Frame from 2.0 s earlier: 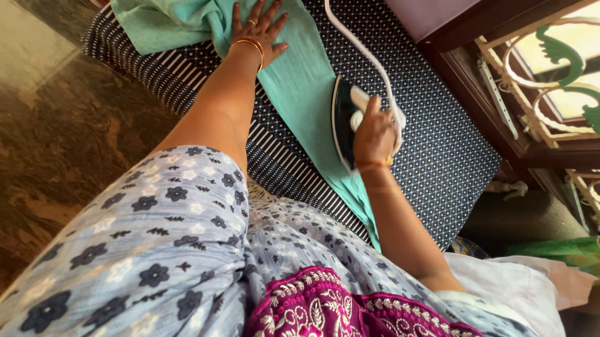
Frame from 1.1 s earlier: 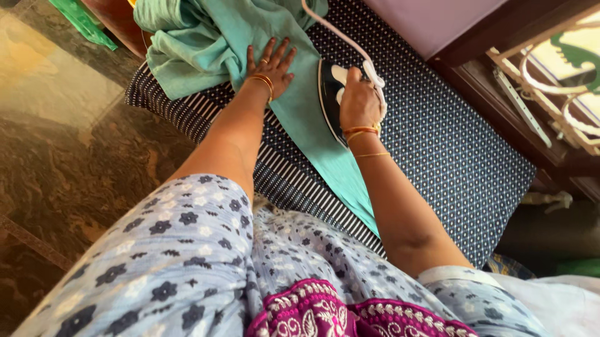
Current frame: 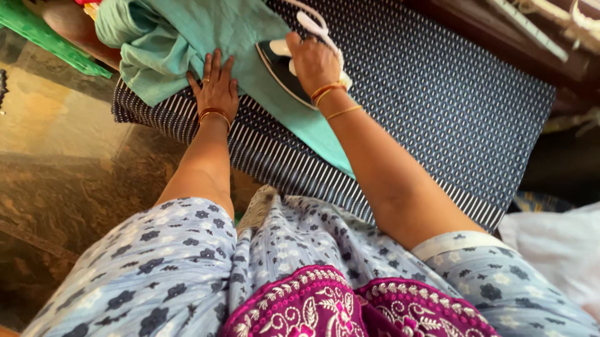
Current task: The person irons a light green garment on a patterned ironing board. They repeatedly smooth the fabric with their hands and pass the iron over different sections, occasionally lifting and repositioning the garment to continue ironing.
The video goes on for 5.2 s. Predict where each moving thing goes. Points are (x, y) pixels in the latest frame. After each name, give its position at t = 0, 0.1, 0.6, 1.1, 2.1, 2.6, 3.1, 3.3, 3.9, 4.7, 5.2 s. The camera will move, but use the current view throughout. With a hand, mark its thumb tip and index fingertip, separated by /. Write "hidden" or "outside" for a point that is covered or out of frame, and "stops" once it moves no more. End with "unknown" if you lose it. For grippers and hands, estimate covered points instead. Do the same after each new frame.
black and white electric iron: (298, 69) (298, 69) (355, 146) (306, 89) (339, 100) (426, 94) (443, 69) (455, 66) (465, 110) (478, 81) (483, 80)
light green long-sleeved garment: (230, 47) (230, 47) (230, 47) (230, 47) (230, 47) (230, 47) (230, 47) (230, 47) (230, 47) (230, 47) (250, 42)
left hand: (232, 80)/(231, 59) (233, 79)/(231, 58) (238, 72)/(235, 51) (237, 74)/(235, 52) (241, 80)/(239, 59) (326, 85)/(307, 62) (334, 102)/(318, 75) (329, 99)/(320, 75) (420, 45)/(459, 6) (365, 42)/(352, 28) (304, 41)/(308, 26)
right hand: (299, 51)/(297, 45) (302, 52)/(300, 45) (363, 132)/(357, 123) (314, 73)/(310, 64) (351, 86)/(350, 81) (447, 89)/(458, 74) (452, 69)/(465, 59) (472, 72)/(484, 50) (490, 83)/(487, 84) (499, 74)/(498, 69) (503, 95)/(521, 67)

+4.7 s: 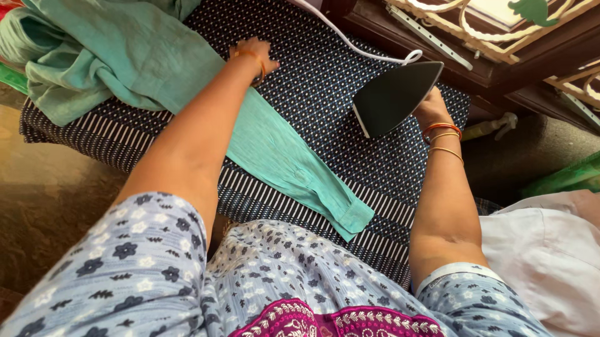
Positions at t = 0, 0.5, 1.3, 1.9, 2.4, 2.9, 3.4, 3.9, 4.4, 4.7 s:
black and white electric iron: (394, 97) (397, 96) (407, 94) stops
light green long-sleeved garment: (173, 67) (169, 66) (197, 62) (181, 82) (184, 125) (198, 135) (196, 129) (201, 135) (187, 139) (216, 105)
left hand: (277, 66)/(264, 52) (217, 66)/(219, 50) (169, 23)/outside (139, 95)/(152, 85) (144, 176)/(143, 170) (208, 111)/(204, 92) (169, 158)/(160, 150) (190, 75)/(185, 82) (186, 110)/(189, 106) (201, 57)/(202, 57)
right hand: (402, 95)/(401, 89) (409, 114)/(421, 87) (384, 193)/(390, 187) (410, 213)/(410, 210) (413, 228)/(409, 219) (414, 189)/(421, 198) (421, 188)/(428, 201) (422, 188)/(420, 204) (423, 190)/(421, 207) (440, 180)/(436, 198)

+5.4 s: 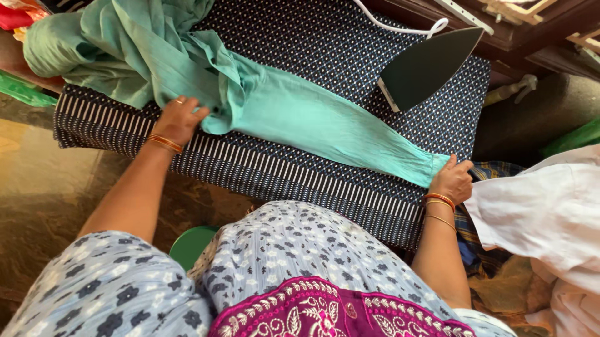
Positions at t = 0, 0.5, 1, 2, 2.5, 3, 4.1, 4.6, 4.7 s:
black and white electric iron: (427, 68) (427, 68) (427, 68) (427, 68) (392, 84) (302, 143) (266, 149) (289, 159) (311, 165)
light green long-sleeved garment: (225, 86) (233, 93) (221, 87) (211, 86) (210, 99) (206, 104) (209, 109) (229, 110) (229, 112)
left hand: (197, 118)/(206, 111) (234, 108)/(236, 101) (269, 73)/(264, 60) (268, 88)/(265, 72) (192, 132)/(168, 122) (200, 135)/(179, 118) (185, 134)/(174, 135) (184, 127)/(176, 130) (185, 126)/(177, 130)
right hand: (455, 154)/(461, 170) (456, 152)/(461, 166) (467, 142)/(467, 159) (444, 92)/(461, 62) (406, 82)/(408, 72) (313, 131)/(314, 120) (273, 136)/(273, 129) (302, 146)/(300, 139) (322, 153)/(318, 145)

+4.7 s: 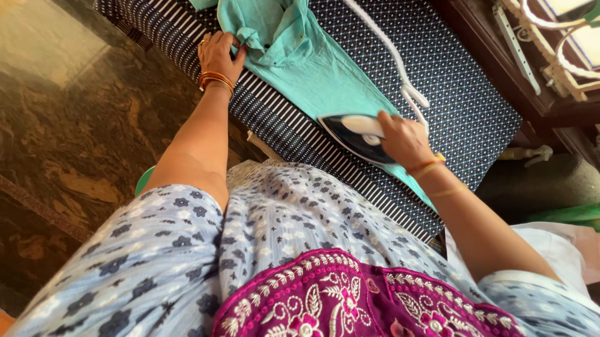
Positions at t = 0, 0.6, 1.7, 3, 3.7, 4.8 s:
black and white electric iron: (368, 138) (357, 132) (346, 55) (390, 119) (384, 131) (394, 150)
light green long-sleeved garment: (292, 51) (295, 53) (277, 35) (295, 56) (291, 53) (286, 43)
left hand: (243, 46)/(234, 47) (243, 48)/(235, 48) (235, 46)/(225, 43) (237, 40)/(230, 33) (228, 41)/(221, 34) (219, 32)/(212, 22)
right hand: (381, 130)/(381, 120) (374, 121)/(373, 113) (367, 36)/(367, 36) (411, 113)/(413, 103) (408, 122)/(406, 118) (409, 147)/(415, 135)

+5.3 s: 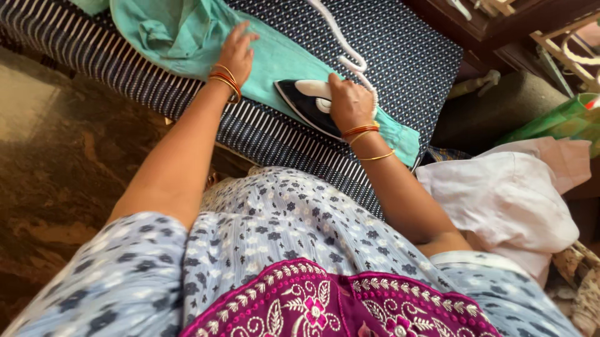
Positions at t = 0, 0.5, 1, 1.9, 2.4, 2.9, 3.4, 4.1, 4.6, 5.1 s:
black and white electric iron: (319, 106) (372, 140) (347, 117) (346, 107) (357, 130) (310, 91) (359, 120) (369, 123) (333, 105) (325, 95)
left hand: (246, 47)/(248, 24) (237, 53)/(229, 21) (233, 50)/(228, 18) (228, 54)/(225, 23) (227, 52)/(225, 21) stops
right hand: (339, 94)/(337, 87) (390, 133)/(388, 125) (366, 106)/(362, 98) (365, 104)/(366, 95) (375, 122)/(373, 113) (334, 82)/(330, 76) (377, 111)/(376, 108) (388, 115)/(386, 112) (354, 94)/(351, 89) (345, 85)/(343, 79)

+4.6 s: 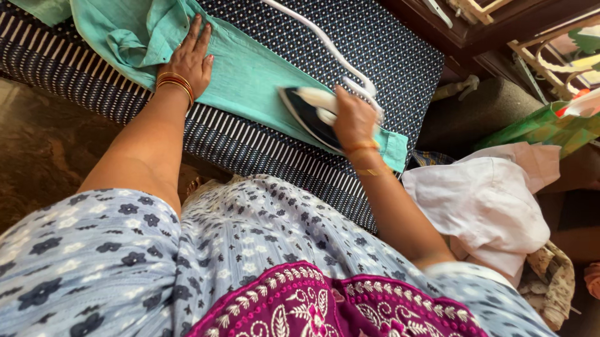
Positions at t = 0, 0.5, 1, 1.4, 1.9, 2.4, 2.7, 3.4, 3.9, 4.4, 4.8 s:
black and white electric iron: (321, 115) (313, 105) (356, 134) (296, 87) (353, 133) (303, 107) (352, 142) (312, 144) (257, 121) (324, 149) (272, 122)
left hand: (208, 56)/(207, 23) (208, 58)/(205, 25) (209, 58)/(206, 26) (205, 59)/(201, 25) (207, 59)/(205, 26) (202, 62)/(202, 29) (199, 69)/(202, 37) (189, 64)/(198, 40) (188, 63)/(200, 42) (176, 64)/(201, 44) (175, 62)/(202, 43)
right hand: (342, 105)/(339, 99) (333, 95)/(331, 90) (375, 128)/(375, 125) (323, 79)/(320, 74) (370, 128)/(372, 125) (324, 95)/(323, 88) (367, 135)/(367, 128) (326, 140)/(323, 127) (266, 113)/(268, 98) (339, 146)/(336, 135) (289, 110)/(285, 100)

